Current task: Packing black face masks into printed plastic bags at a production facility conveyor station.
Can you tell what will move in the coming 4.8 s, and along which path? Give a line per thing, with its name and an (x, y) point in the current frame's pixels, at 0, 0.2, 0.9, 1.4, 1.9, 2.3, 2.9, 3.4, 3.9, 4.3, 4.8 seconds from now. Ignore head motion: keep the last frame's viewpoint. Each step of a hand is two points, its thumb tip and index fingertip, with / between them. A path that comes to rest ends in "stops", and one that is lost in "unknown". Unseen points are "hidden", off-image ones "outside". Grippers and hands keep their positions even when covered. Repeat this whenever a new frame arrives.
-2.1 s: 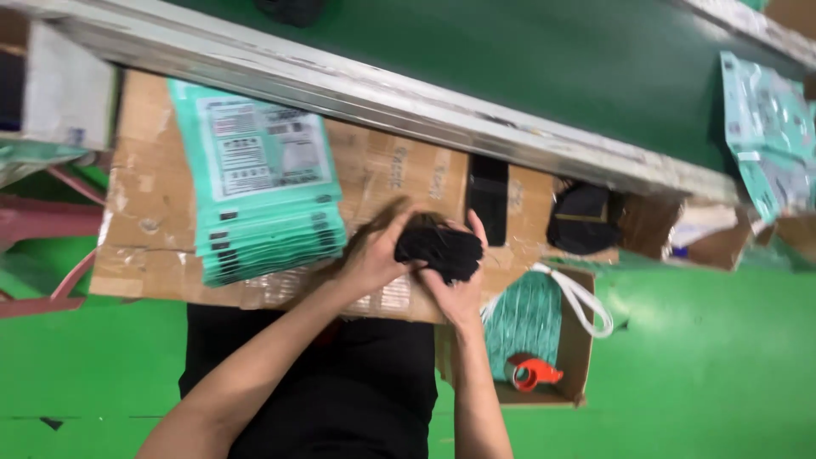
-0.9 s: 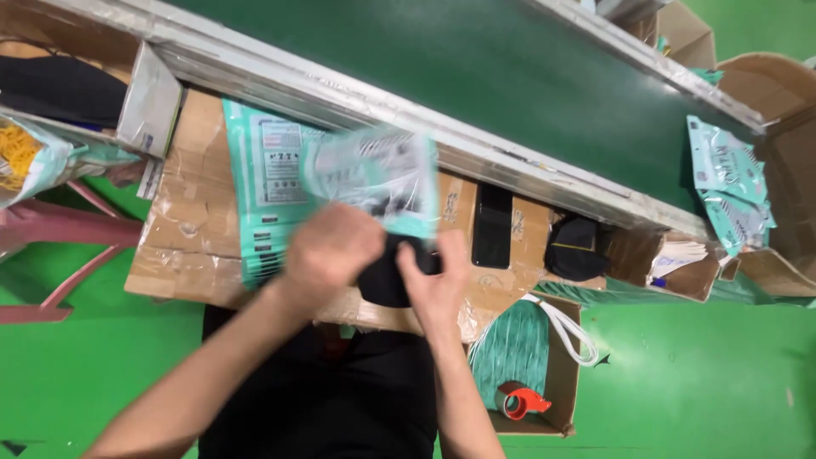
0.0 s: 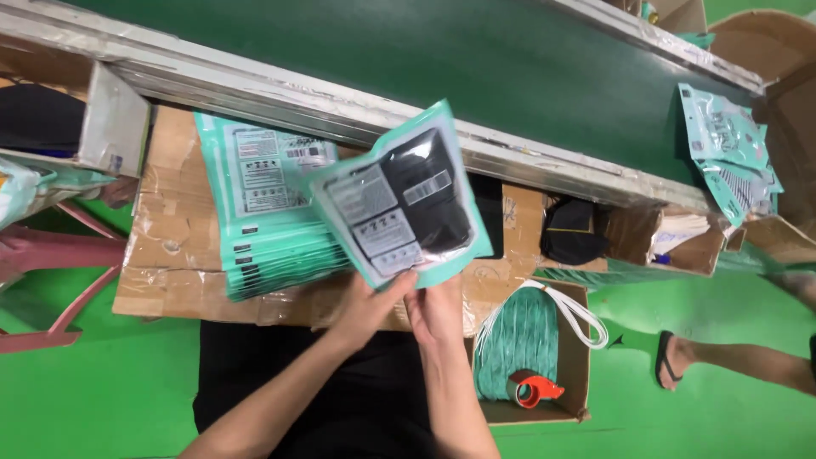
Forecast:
stack of black face masks: (427, 194) (403, 232) (407, 317) (411, 303) hidden hidden hidden hidden hidden hidden hidden
teal printed plastic bag: (399, 198) (413, 227) (430, 304) (422, 288) (648, 140) stops
stack of black face masks: hidden hidden hidden hidden outside outside (459, 250) (428, 248) (428, 239) (328, 233) (334, 224)
left hand: (409, 279)/(414, 261) (420, 320)/(426, 302) (387, 267)/(386, 267) (405, 272)/(407, 266) (199, 6)/outside (275, 28)/outside (430, 289)/(420, 210) (413, 273)/(403, 225) (288, 213)/(285, 206) (310, 207)/(313, 202) (302, 201)/(312, 193)
right hand: (425, 258)/(418, 256) (436, 264)/(445, 252) (496, 262)/(498, 259) (447, 274)/(445, 267) (561, 203)/(604, 183) (466, 244)/(472, 224) (442, 271)/(490, 224) (435, 275)/(458, 241) (454, 240)/(454, 226) (362, 213)/(353, 194) (367, 208)/(353, 196)

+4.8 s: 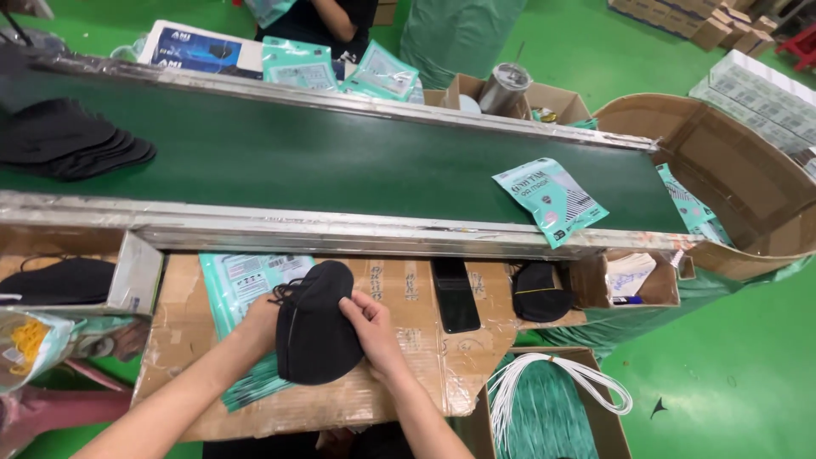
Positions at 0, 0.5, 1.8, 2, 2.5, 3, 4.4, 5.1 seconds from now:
stack of black face masks: (318, 323) (346, 323) (384, 325) (410, 283) (408, 287) (395, 325) hidden hidden
teal printed plastic bag: (252, 291) (272, 288) (327, 279) (371, 277) (400, 292) (410, 316) (429, 307) (500, 197)
left hand: (298, 316)/(306, 308) (309, 320)/(316, 300) (368, 337)/(362, 324) (402, 351)/(398, 334) (419, 399)/(424, 388) (358, 320)/(359, 308) (380, 331)/(366, 289) (474, 260)/(494, 233)
right hand: (343, 302)/(331, 295) (361, 308)/(369, 294) (402, 360)/(409, 357) (418, 338)/(414, 336) (436, 333)/(434, 327) (446, 325)/(464, 299) (454, 303)/(460, 299) (511, 151)/(509, 142)

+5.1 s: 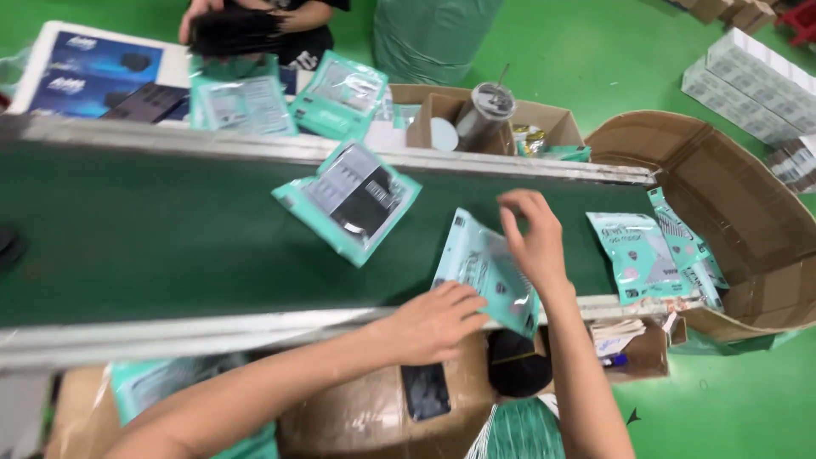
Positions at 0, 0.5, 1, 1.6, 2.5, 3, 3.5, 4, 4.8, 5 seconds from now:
stack of black face masks: hidden hidden hidden hidden hidden (174, 254) (174, 254) (174, 254) (289, 425) outside
bundle of yellow and white label cards: hidden hidden hidden hidden hidden (474, 154) (494, 126) (477, 338) (377, 381) (376, 383)
left hand: (455, 353)/(481, 323) (468, 345)/(474, 334) (473, 346)/(476, 342) (489, 350)/(482, 344) (476, 341)/(475, 338) (477, 334)/(475, 329) (467, 331)/(466, 324) (292, 323)/(286, 286) (284, 428)/(285, 411) outside
right hand: (505, 208)/(503, 197) (459, 179)/(461, 183) (458, 196)/(471, 196) (474, 189)/(477, 187) (471, 166)/(479, 172) (481, 149)/(478, 151) (508, 113)/(507, 111) (498, 340)/(498, 323) (383, 410)/(382, 383) outside/(420, 401)

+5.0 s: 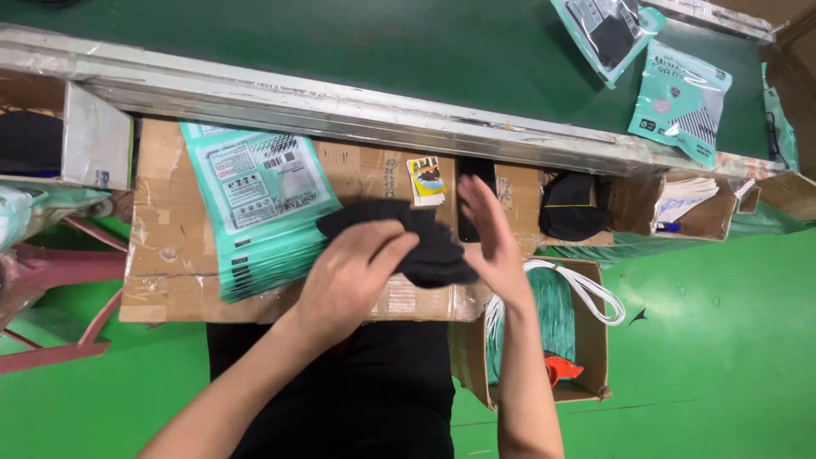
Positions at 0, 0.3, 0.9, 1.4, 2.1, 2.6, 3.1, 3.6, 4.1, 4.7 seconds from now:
stack of black face masks: (402, 240) (458, 260) (432, 262) (439, 242) (335, 249) (377, 252) (357, 196) (363, 240) (370, 296) (374, 305)
teal printed plastic bag: (263, 182) (263, 182) (263, 182) (263, 182) (263, 191) (360, 170) (303, 175) (377, 282) (393, 278) (402, 291)
left hand: (386, 264)/(409, 231) (433, 293)/(427, 220) (422, 293)/(402, 214) (335, 250)/(333, 230) (290, 231)/(290, 224) (318, 251)/(297, 225) (349, 257)/(346, 245) (375, 302)/(373, 254) (330, 265)/(327, 256) (363, 268)/(368, 261)
right hand: (445, 247)/(471, 182) (442, 282)/(442, 249) (412, 283)/(461, 222) (457, 246)/(460, 238) (353, 237)/(357, 227) (395, 240)/(404, 220) (383, 257)/(375, 254) (400, 301)/(407, 283) (457, 265)/(458, 247) (451, 259)/(451, 262)

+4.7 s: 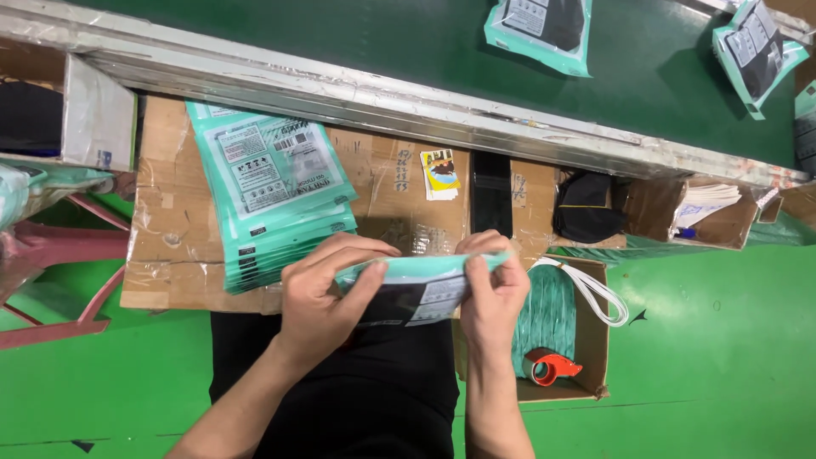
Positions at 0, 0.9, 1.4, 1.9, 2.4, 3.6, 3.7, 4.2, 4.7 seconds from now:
stack of black face masks: (393, 303) (448, 279) hidden hidden hidden hidden hidden hidden hidden
teal printed plastic bag: (418, 287) (433, 270) (697, 86) stops
bundle of yellow and white label cards: (440, 175) (440, 175) (442, 164) (445, 187) (432, 201) (435, 216) (429, 207) (449, 174) (455, 144)
left hand: (381, 265)/(387, 257) (429, 268)/(427, 239) (434, 217)/(419, 188) (429, 184)/(421, 171) (425, 206)/(420, 171) (435, 223)/(430, 187) (431, 219)/(420, 185) (433, 171)/(429, 147) (466, 172)/(469, 138)
right hand: (471, 257)/(471, 260) (487, 256)/(508, 242) (454, 180)/(454, 165) (462, 187)/(463, 181) (446, 214)/(446, 198) (456, 219)/(456, 209) (448, 224)/(446, 212) (521, 250)/(526, 244) (531, 255)/(530, 249)

